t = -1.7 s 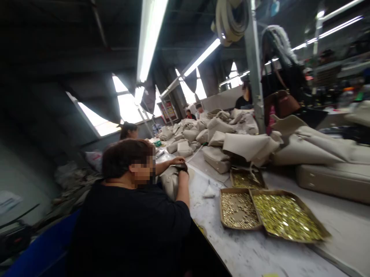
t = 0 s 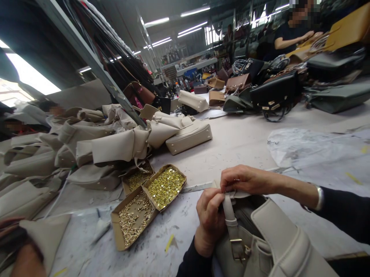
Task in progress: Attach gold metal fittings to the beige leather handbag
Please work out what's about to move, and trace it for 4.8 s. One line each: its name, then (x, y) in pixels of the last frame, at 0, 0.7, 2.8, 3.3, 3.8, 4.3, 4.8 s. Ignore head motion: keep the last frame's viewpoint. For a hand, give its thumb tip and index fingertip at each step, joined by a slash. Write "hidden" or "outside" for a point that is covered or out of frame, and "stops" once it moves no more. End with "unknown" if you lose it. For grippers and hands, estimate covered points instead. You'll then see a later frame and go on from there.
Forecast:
beige leather handbag: (265, 242) (268, 244) (257, 225) (246, 205) (248, 220) (260, 225) (244, 218)
left hand: (223, 199)/(226, 199) (222, 200)/(225, 199) (217, 178)/(224, 169) (195, 187)/(202, 178) (233, 255)/(227, 249) (236, 189)/(234, 171) (234, 187)/(235, 181)

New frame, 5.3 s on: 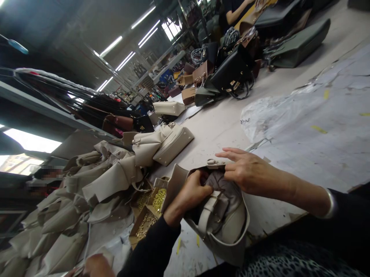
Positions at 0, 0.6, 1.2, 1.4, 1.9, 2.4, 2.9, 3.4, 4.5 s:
beige leather handbag: (215, 212) (216, 214) (209, 216) (211, 217) (211, 217) (215, 219) (222, 214) (223, 217) (221, 225)
left hand: (210, 190)/(210, 180) (206, 198)/(204, 193) (207, 210)/(203, 206) (204, 198)/(203, 198) (199, 198)/(207, 188) (212, 192)/(213, 182) (201, 185)/(205, 178) (203, 187)/(205, 185) (221, 196)/(226, 193)
right hand: (228, 177)/(230, 184) (227, 178)/(221, 176) (226, 178)/(223, 179) (223, 177)/(217, 176) (219, 177)/(216, 165) (220, 177)/(216, 164) (228, 177)/(220, 164) (228, 179)/(224, 181) (232, 194)/(226, 198)

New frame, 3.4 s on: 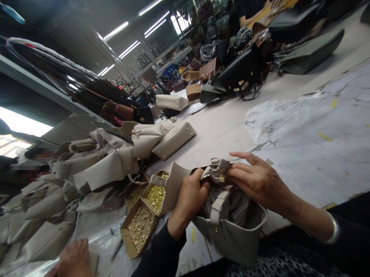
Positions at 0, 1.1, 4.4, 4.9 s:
beige leather handbag: (224, 214) (222, 221) hidden hidden
left hand: (204, 182)/(206, 181) (223, 192)/(229, 189) unknown
right hand: (233, 175)/(228, 178) (236, 191)/(230, 195) (170, 188)/(174, 189) (143, 194)/(145, 195)

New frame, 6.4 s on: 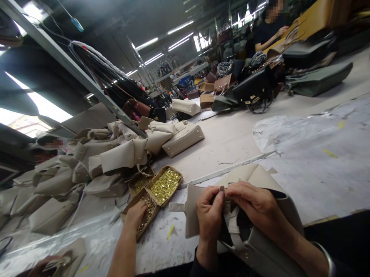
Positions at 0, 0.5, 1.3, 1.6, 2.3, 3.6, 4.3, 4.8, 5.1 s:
beige leather handbag: (250, 219) (245, 220) (241, 219) (241, 219) (242, 218) (245, 221) stops
small gold metal fitting: (223, 189) (221, 190) (219, 191) (220, 191) (221, 192) (223, 194) stops
left hand: (221, 191)/(226, 193) (221, 194)/(226, 194) (220, 196)/(224, 194) (221, 197)/(225, 195) (222, 197)/(224, 194) (223, 199)/(227, 202) stops
right hand: (232, 195)/(226, 197) (229, 196)/(225, 196) (226, 198)/(222, 199) (226, 198)/(223, 201) (227, 197)/(219, 194) (229, 199)/(223, 196) (232, 204)/(224, 204) (230, 201)/(225, 202) (229, 199)/(222, 193)

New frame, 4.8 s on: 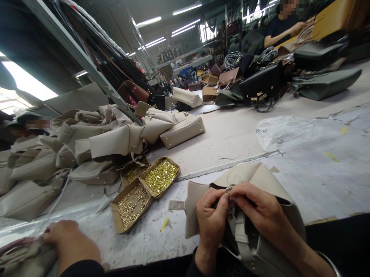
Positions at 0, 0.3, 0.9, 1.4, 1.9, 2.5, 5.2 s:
beige leather handbag: (251, 219) (251, 219) (255, 220) (255, 222) (254, 222) (259, 230) hidden
left hand: (226, 195)/(231, 197) (227, 196)/(232, 196) (230, 202)/(236, 198) (223, 193)/(228, 198) (202, 185)/(212, 187) (194, 197)/(198, 183) (182, 240)/(173, 229)
right hand: (236, 197)/(230, 198) (234, 195)/(227, 188) (239, 195)/(233, 193) (237, 196)/(231, 194) (237, 205)/(230, 202) (238, 204)/(231, 200) unknown

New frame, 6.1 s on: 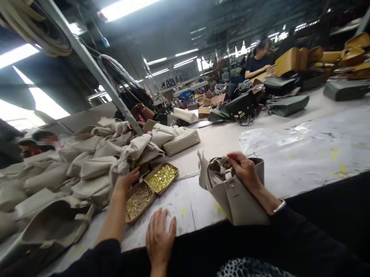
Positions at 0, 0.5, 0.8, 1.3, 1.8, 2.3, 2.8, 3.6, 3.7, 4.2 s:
beige leather handbag: (237, 191) (230, 180) (232, 177) (233, 182) (236, 186) (237, 189) (238, 189) (235, 182) stops
right hand: (228, 159)/(227, 157) (232, 160)/(230, 160) (234, 161)/(231, 162) (234, 167)/(233, 170) (239, 167)/(238, 169) (240, 165)/(238, 164) (236, 158)/(236, 159) (236, 164)/(230, 161) stops

